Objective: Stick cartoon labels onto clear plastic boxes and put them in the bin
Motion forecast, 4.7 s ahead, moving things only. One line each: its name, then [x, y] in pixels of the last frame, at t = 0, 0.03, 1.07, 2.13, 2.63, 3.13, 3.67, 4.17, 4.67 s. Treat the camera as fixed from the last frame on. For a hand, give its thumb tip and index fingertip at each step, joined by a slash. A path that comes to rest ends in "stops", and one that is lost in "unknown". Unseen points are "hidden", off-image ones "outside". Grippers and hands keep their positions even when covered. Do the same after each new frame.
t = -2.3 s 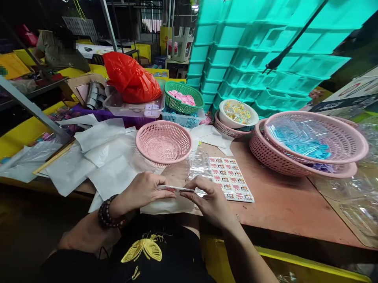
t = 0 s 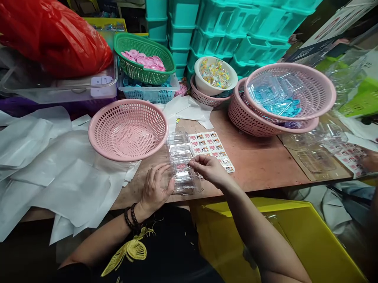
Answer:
white label backing sheet: hidden hidden hidden [142, 192] [150, 212] [109, 188] [53, 155] [64, 163] [64, 163]
cartoon label: hidden hidden hidden [121, 202] [138, 214] [176, 187] [181, 149] stops
left hand: [171, 178]/[169, 166] [171, 177]/[169, 166] [148, 181]/[139, 164] [125, 214]/[119, 195] [140, 226]/[133, 224] unknown
right hand: [187, 161]/[191, 167] [187, 161]/[191, 167] [190, 162]/[201, 160] [130, 210]/[119, 185] [143, 211]/[146, 215] [181, 191]/[180, 189] [181, 147]/[190, 150] [177, 147]/[185, 150] [178, 146]/[185, 149]

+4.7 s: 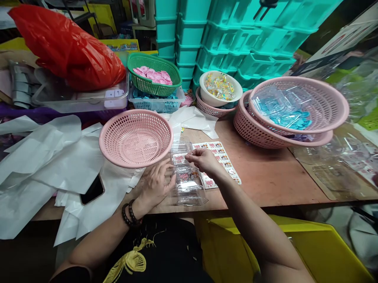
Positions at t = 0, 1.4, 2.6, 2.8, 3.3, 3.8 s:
cartoon label sheet: [216, 164] [215, 165] [213, 162] [214, 161] [270, 150] [222, 161]
left hand: [173, 174]/[174, 167] [174, 204]/[178, 202] [247, 246]/[236, 208] [234, 218]/[221, 190] [239, 217]/[225, 187] [237, 221]/[233, 199]
right hand: [181, 155]/[188, 158] [220, 157]/[226, 163] [219, 179]/[217, 181] [225, 183]/[218, 180] [322, 147]/[306, 147] [242, 187]/[232, 184]

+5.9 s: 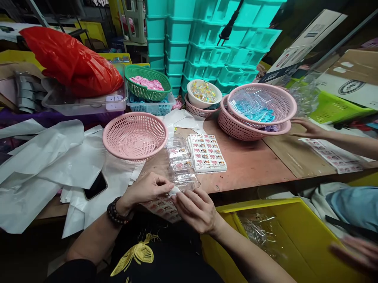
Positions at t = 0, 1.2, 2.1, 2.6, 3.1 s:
cartoon label sheet: [164, 204] [176, 187] [176, 189] [174, 196] [177, 201]
left hand: [174, 184]/[169, 194] [175, 155]/[171, 143] [181, 157]/[173, 145] [171, 191]/[169, 172] [174, 201]/[176, 200]
right hand: [178, 206]/[172, 206] [179, 137]/[185, 140] [189, 139]/[192, 138] [183, 189]/[180, 173] [180, 197]/[184, 202]

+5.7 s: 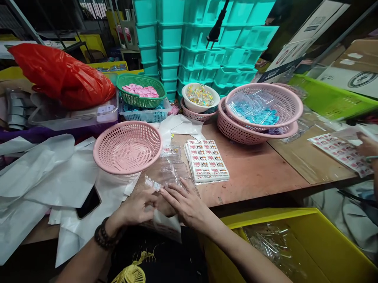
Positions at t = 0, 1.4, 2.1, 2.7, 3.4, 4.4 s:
cartoon label sheet: [162, 216] [154, 215] [154, 213] [160, 227] [176, 226] [168, 241]
right hand: [173, 206]/[158, 190] [170, 168]/[176, 169] [173, 168]/[179, 165] [173, 210]/[175, 200] [175, 225]/[175, 223] [189, 193]/[190, 195]

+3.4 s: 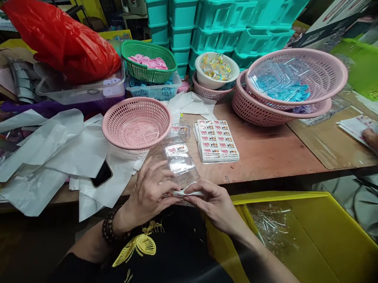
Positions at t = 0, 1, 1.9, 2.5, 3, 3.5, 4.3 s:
cartoon label sheet: [186, 196] [177, 209] [177, 197] [178, 196] [177, 200] [176, 198] [187, 220]
cartoon label: hidden [194, 170] [179, 166] [178, 166] [182, 165] stops
left hand: [178, 196]/[177, 188] [168, 201]/[167, 199] [167, 194]/[165, 194] [168, 193]/[167, 193] [169, 195]/[164, 195] [174, 195]/[173, 195] [183, 204]/[180, 206]
right hand: [185, 195]/[185, 194] [200, 168]/[200, 171] [181, 162]/[187, 165] [182, 162]/[187, 165] [190, 162]/[200, 158] [185, 198]/[186, 190] [206, 210]/[201, 213]

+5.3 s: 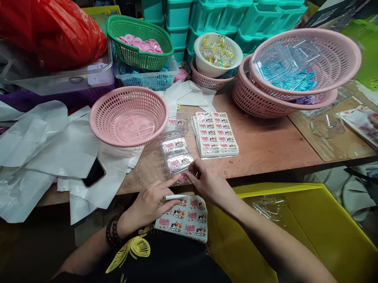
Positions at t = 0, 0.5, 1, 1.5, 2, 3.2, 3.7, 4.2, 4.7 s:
cartoon label sheet: [183, 217] [189, 203] [186, 206] [187, 205] [187, 198] [184, 194] [190, 172] [198, 159] [198, 155]
clear plastic box: [177, 125] [179, 125] [180, 121] [188, 121] [188, 123] stops
left hand: [177, 200]/[174, 203] [175, 193]/[175, 195] [174, 193]/[171, 197] [170, 195]/[167, 198] [170, 192]/[167, 195] [184, 183]/[176, 185] [180, 162]/[176, 168] [188, 148]/[184, 150] [192, 144]/[191, 143]
right hand: [186, 171]/[189, 172] [179, 111]/[186, 120] [181, 109]/[189, 111] [179, 116]/[186, 108] [193, 123]/[184, 111] [200, 177]/[194, 178] [209, 111]/[214, 116] [186, 109]/[189, 110] [185, 111]/[187, 111]

